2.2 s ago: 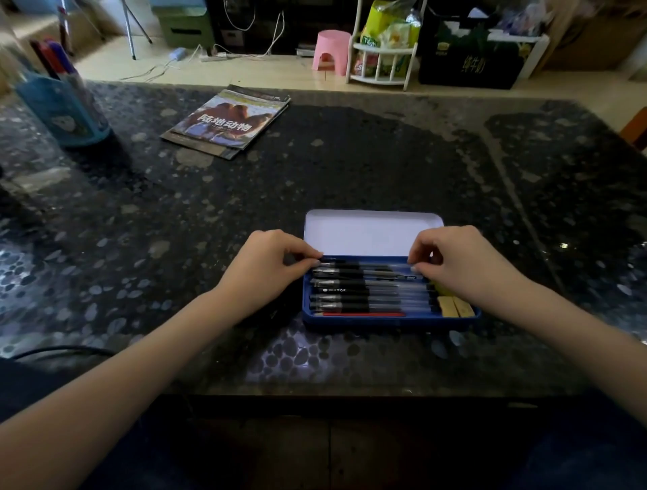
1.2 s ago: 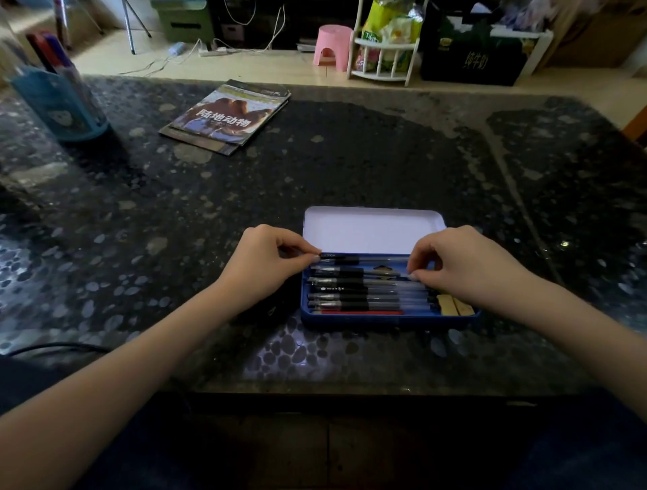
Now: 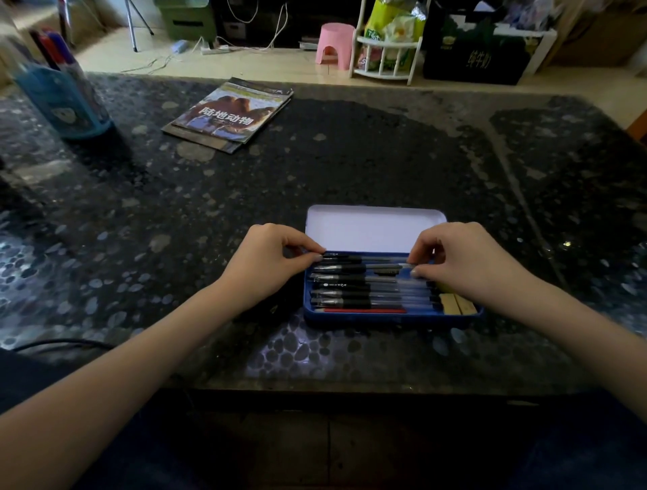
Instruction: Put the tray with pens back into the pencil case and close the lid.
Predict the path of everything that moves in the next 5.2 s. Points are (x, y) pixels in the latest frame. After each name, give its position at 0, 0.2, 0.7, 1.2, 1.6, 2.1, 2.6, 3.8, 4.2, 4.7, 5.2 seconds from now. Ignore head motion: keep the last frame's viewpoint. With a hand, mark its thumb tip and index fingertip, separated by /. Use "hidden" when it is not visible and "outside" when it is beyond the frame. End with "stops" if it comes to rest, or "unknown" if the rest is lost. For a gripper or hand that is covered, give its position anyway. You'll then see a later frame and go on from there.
left hand: (318, 255)/(325, 249) (318, 254)/(326, 249) (322, 263)/(328, 250) (321, 262)/(326, 250) (320, 262)/(328, 250) (322, 262)/(329, 251) (321, 263)/(328, 250) (316, 262)/(311, 258) (315, 261)/(314, 258) stops
right hand: (407, 272)/(407, 264) (406, 270)/(409, 260) (402, 271)/(404, 260) (398, 285)/(392, 279) (407, 269)/(403, 265) (407, 275)/(413, 272) (402, 278)/(402, 272) (404, 258)/(406, 259) (406, 265)/(406, 264) (404, 267)/(410, 262) (404, 279)/(403, 277)

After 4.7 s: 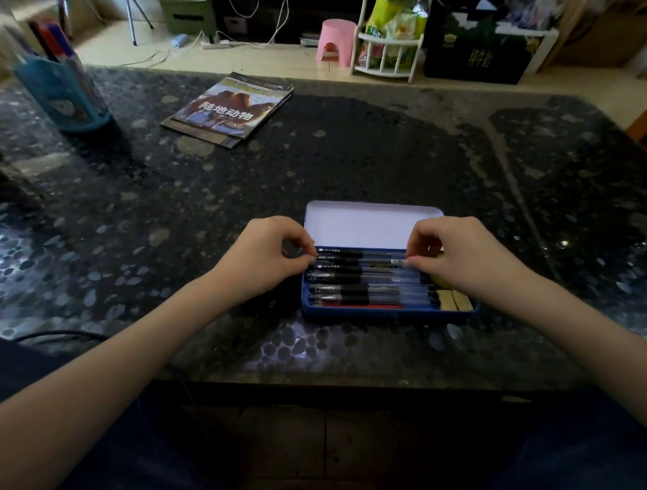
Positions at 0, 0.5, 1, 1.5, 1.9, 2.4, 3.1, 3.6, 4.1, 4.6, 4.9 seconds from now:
left hand: (312, 260)/(316, 255) (313, 259)/(315, 255) (312, 258)/(316, 253) (313, 259)/(316, 254) (314, 258)/(318, 254) (318, 257)/(320, 253) (313, 285)/(310, 280) (313, 290)/(312, 285) (314, 289)/(311, 286) (313, 287)/(308, 287) (311, 287)/(305, 288)
right hand: (401, 263)/(408, 258) (401, 275)/(400, 273) (402, 278)/(397, 268) (404, 283)/(400, 269) (395, 287)/(389, 272) (383, 276)/(383, 274) (417, 293)/(421, 291) (415, 297)/(421, 294) (411, 301)/(417, 296) (412, 300)/(418, 295) (419, 301)/(422, 297)

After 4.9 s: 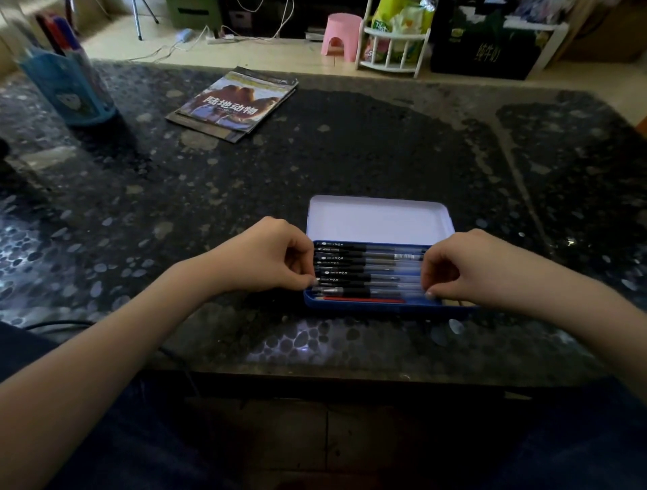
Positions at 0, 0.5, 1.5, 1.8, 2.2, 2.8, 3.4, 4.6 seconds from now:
blue tin pencil case: (385, 259) (385, 259) (385, 259) (385, 259) (385, 259) (385, 259) (386, 258) (386, 275)
left hand: (314, 281)/(308, 281) (316, 280)/(310, 281) (316, 280)/(311, 280) (316, 278)/(309, 280) (315, 279)/(309, 278) (317, 280)/(311, 278) (312, 234)/(314, 208) (382, 292)/(372, 224)
right hand: (422, 296)/(425, 292) (427, 294)/(429, 291) (424, 275)/(420, 273) (416, 295)/(423, 286) (415, 298)/(427, 292) (411, 292)/(423, 285) (444, 221)/(447, 206) (381, 252)/(391, 240)

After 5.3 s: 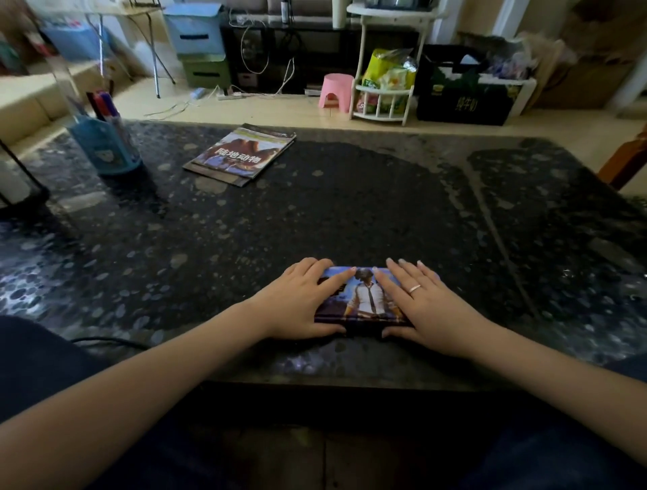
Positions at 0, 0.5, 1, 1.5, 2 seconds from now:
blue tin pencil case: (364, 297) (331, 276) (205, 217) (152, 183) (155, 181)
left hand: (346, 325)/(355, 263) (308, 304)/(310, 245) (190, 241)/(183, 195) (145, 204)/(130, 168) (148, 197)/(125, 165)
right hand: (379, 334)/(375, 264) (360, 296)/(340, 258) (250, 222)/(214, 202) (186, 178)/(163, 166) (194, 193)/(177, 160)

